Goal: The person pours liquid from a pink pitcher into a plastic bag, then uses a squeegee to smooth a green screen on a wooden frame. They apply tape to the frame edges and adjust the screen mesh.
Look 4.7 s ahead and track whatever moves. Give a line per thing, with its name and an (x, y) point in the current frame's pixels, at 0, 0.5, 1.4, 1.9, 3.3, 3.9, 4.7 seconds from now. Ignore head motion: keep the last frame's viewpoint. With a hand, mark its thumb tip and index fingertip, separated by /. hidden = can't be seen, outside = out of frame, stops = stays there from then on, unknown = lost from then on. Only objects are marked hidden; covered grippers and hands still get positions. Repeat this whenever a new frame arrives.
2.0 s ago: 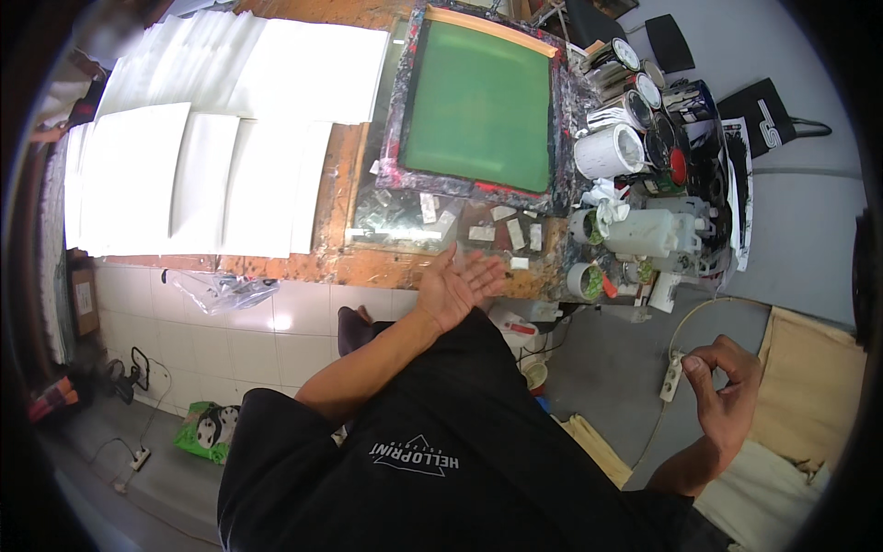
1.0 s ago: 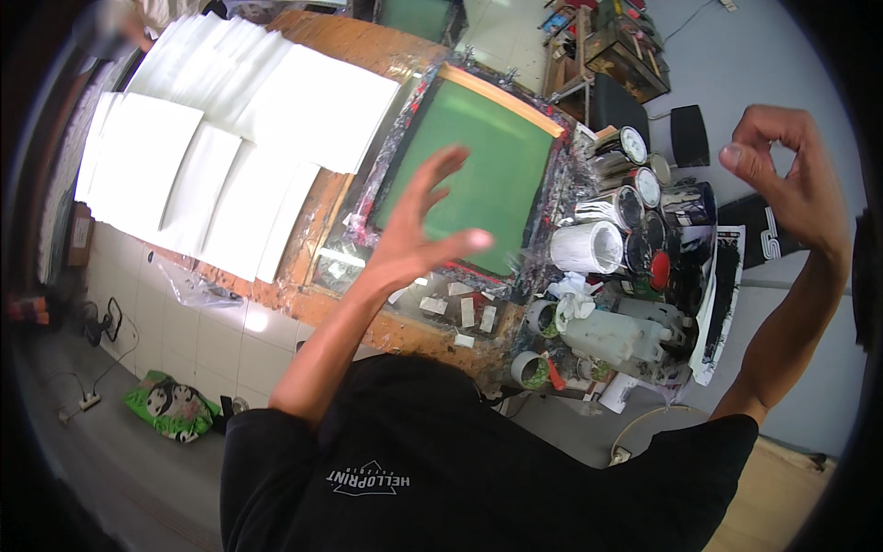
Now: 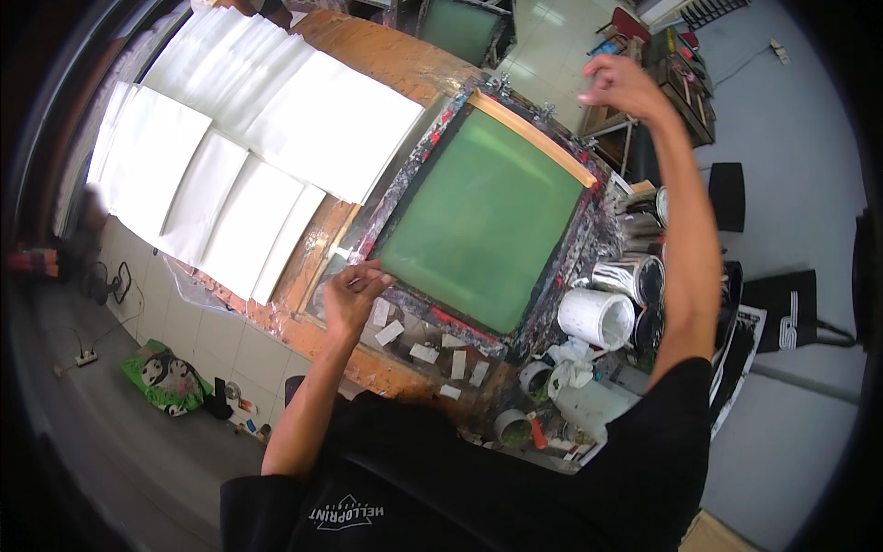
strip of clear tape: (476, 186) (421, 183) stops
left hand: (386, 277)/(377, 272) (364, 271)/(351, 269) (367, 279)/(357, 283) (375, 277)/(366, 285) (373, 287)/(363, 293) (375, 280)/(367, 287) (377, 280)/(367, 286)
right hand: (582, 100)/(583, 86) (474, 104)/(480, 99) (478, 99)/(483, 93) (481, 98)/(486, 95) (478, 107)/(486, 105) stops

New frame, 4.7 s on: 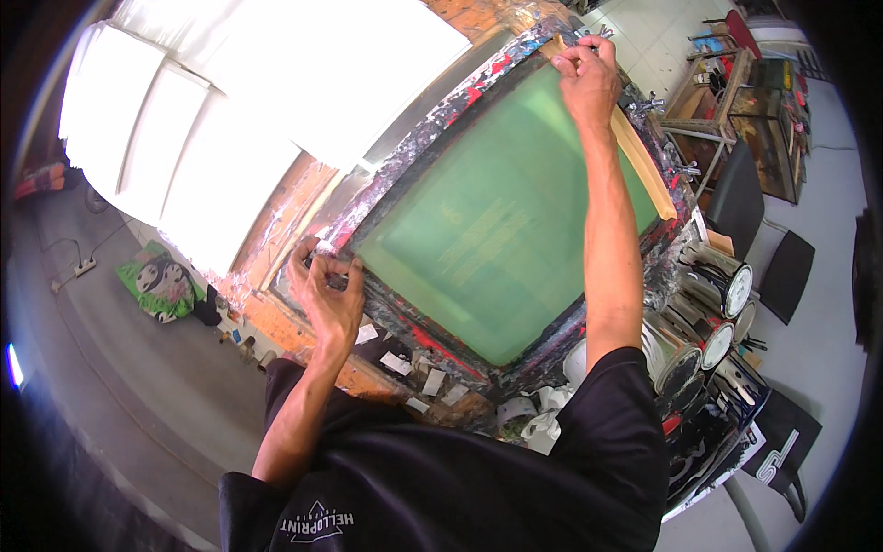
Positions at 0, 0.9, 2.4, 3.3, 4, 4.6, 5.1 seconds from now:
strip of clear tape: (446, 152) (449, 153) (447, 154) (444, 154) (436, 149) (423, 148) (430, 129)
left hand: (357, 265)/(342, 273) (359, 262)/(345, 271) (357, 265)/(343, 273) (355, 266)/(341, 272) (351, 265)/(323, 253) (442, 260)/(419, 204) (539, 143)/(520, 90)

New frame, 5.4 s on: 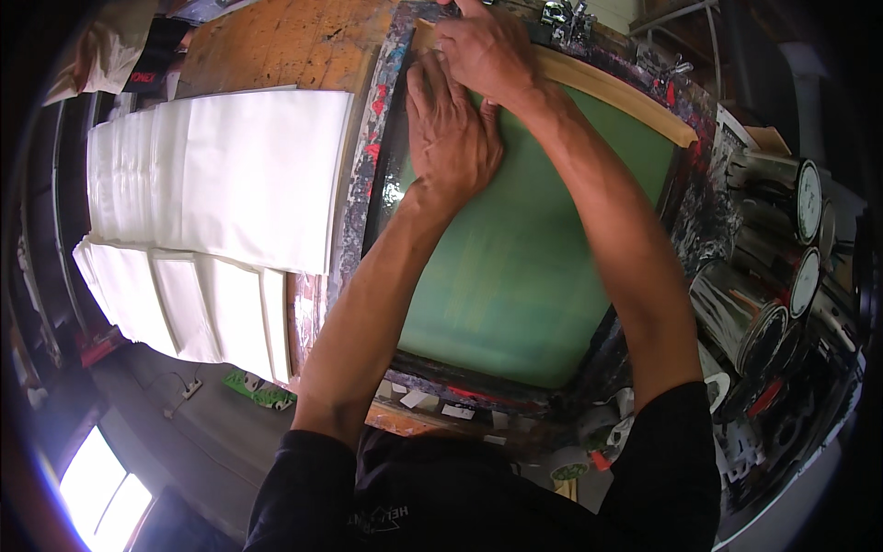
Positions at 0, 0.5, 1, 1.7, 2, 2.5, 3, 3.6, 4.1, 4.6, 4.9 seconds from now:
roll of clear tape: (568, 461) (568, 461) (568, 461) (568, 461) (568, 461) (568, 461) (568, 461) (572, 460) (505, 469) (432, 454) (459, 413)
strip of clear tape: (396, 177) (379, 241) stops
left hand: (496, 99)/(446, 55) (505, 84)/(451, 36) (486, 70)/(440, 30) (371, 325)/(371, 318) (356, 337)/(359, 332) (406, 152)/(409, 115) (439, 21)/outside (388, 107)/(327, 35) (446, 508)/(490, 497) (416, 472)/(418, 463) (489, 350)/(479, 336)
right hand: (447, 36)/(448, 37) outside (562, 273)/(560, 253) (554, 411)/(558, 399) (444, 391)/(447, 374) (397, 309)/(402, 305) (388, 315)/(398, 308) (538, 468)/(562, 464) (474, 493)/(489, 491) (404, 476)/(426, 466) (425, 444)/(457, 432)

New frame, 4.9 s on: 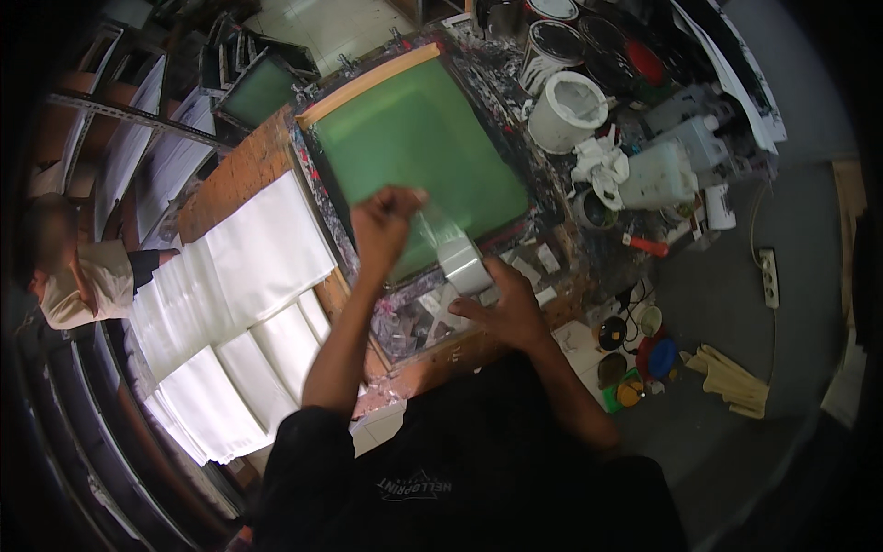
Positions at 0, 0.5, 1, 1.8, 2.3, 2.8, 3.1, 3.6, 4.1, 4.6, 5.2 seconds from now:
roll of clear tape: (465, 266) (504, 286) (516, 261) (603, 433) (572, 436) (555, 443) (564, 435) (560, 446) (560, 453) (511, 470) (369, 357)
orange utility knife: (646, 244) (646, 244) (646, 244) (646, 244) (646, 244) (646, 244) (634, 231) (582, 429) (564, 441) (665, 262) (656, 252)
strip of clear tape: (435, 224) (407, 202) (381, 188) (512, 327) (512, 329) (494, 335) (504, 327) (520, 316) (514, 320) (476, 285) (476, 285)
left hand: (421, 193)/(416, 198) (379, 58)/(367, 59) (348, 43)/(340, 44) (452, 292)/(416, 257) (467, 301)/(410, 295) (547, 438)/(540, 433) (552, 428)/(548, 426) (553, 431)/(552, 429) (555, 435)/(550, 436) (505, 463)/(499, 462) (388, 348)/(385, 331)
right hand: (460, 303)/(474, 276) (515, 292)/(511, 294) (521, 258)/(515, 262) (604, 427)/(606, 431) (576, 430)/(579, 434) (570, 431)/(571, 429) (639, 233)/(642, 214) (599, 416)/(591, 418) (580, 436)/(576, 431) (669, 271)/(669, 256) (521, 347)/(525, 314)

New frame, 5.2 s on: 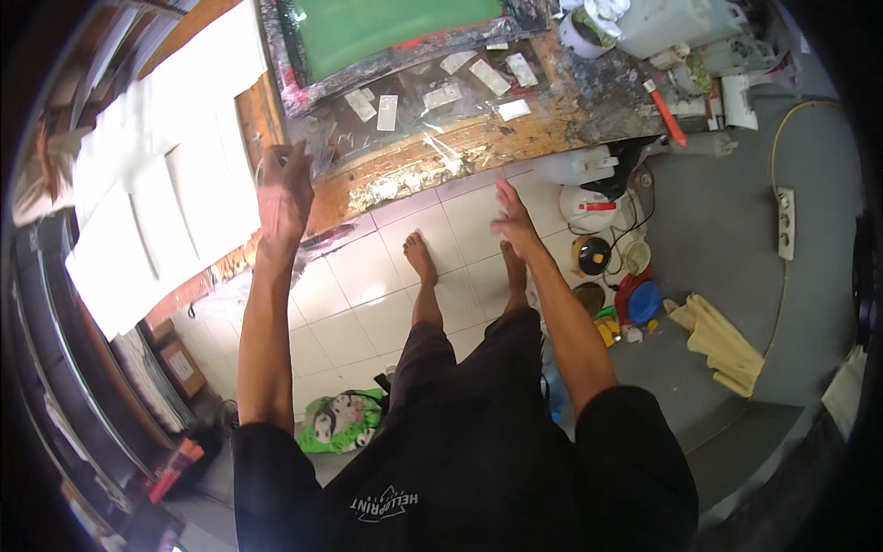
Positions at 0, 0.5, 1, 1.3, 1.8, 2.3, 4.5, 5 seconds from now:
roll of clear tape: (280, 168) (290, 169) (293, 173) (306, 169) stops
strip of clear tape: (448, 155) (459, 161) (480, 177) (469, 177) (489, 235) (520, 266) outside outside
left hand: (306, 161)/(304, 136) (331, 190)/(321, 149) (342, 183)/(333, 134) (419, 265)/(391, 210) (480, 230)/(472, 227) (453, 163)/(475, 167) outside outside
right hand: (487, 222)/(496, 183) (463, 240)/(454, 223) (476, 299)/(475, 290) (488, 305)/(489, 294) (516, 346)/(521, 341) (575, 387)/(584, 377) (535, 80)/(543, 83) (528, 69)/(535, 76)

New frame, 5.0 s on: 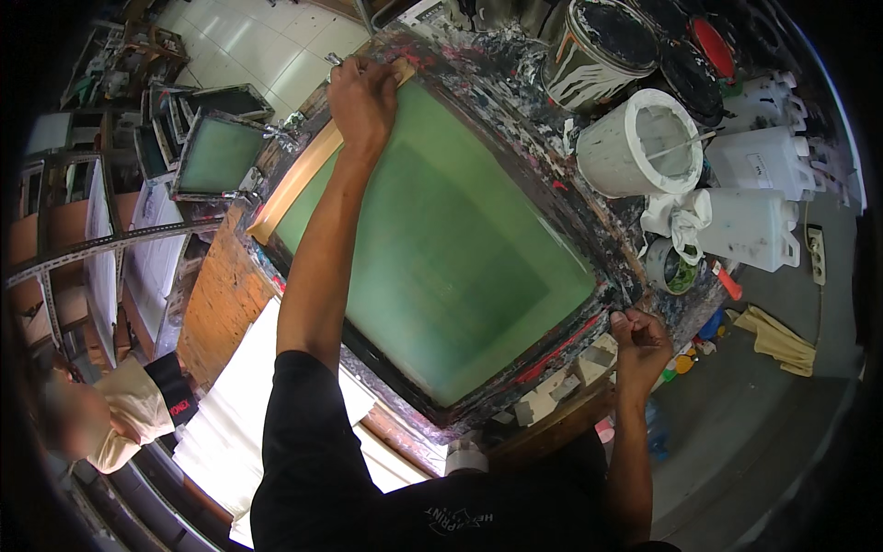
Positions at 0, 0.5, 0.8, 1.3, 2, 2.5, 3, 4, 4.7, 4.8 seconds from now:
left hand: (393, 76)/(392, 70) (386, 74)/(376, 65) (387, 70)/(379, 61) (389, 75)/(384, 69) (389, 75)/(383, 67) (383, 73)/(376, 64) (385, 72)/(374, 63) (388, 72)/(372, 66) (416, 116)/(414, 81) (416, 112)/(409, 76)
right hand: (619, 316)/(624, 319) (605, 302)/(618, 313) (603, 293)/(620, 311) (610, 305)/(626, 328) (602, 289)/(618, 307) (598, 290)/(612, 302) stops

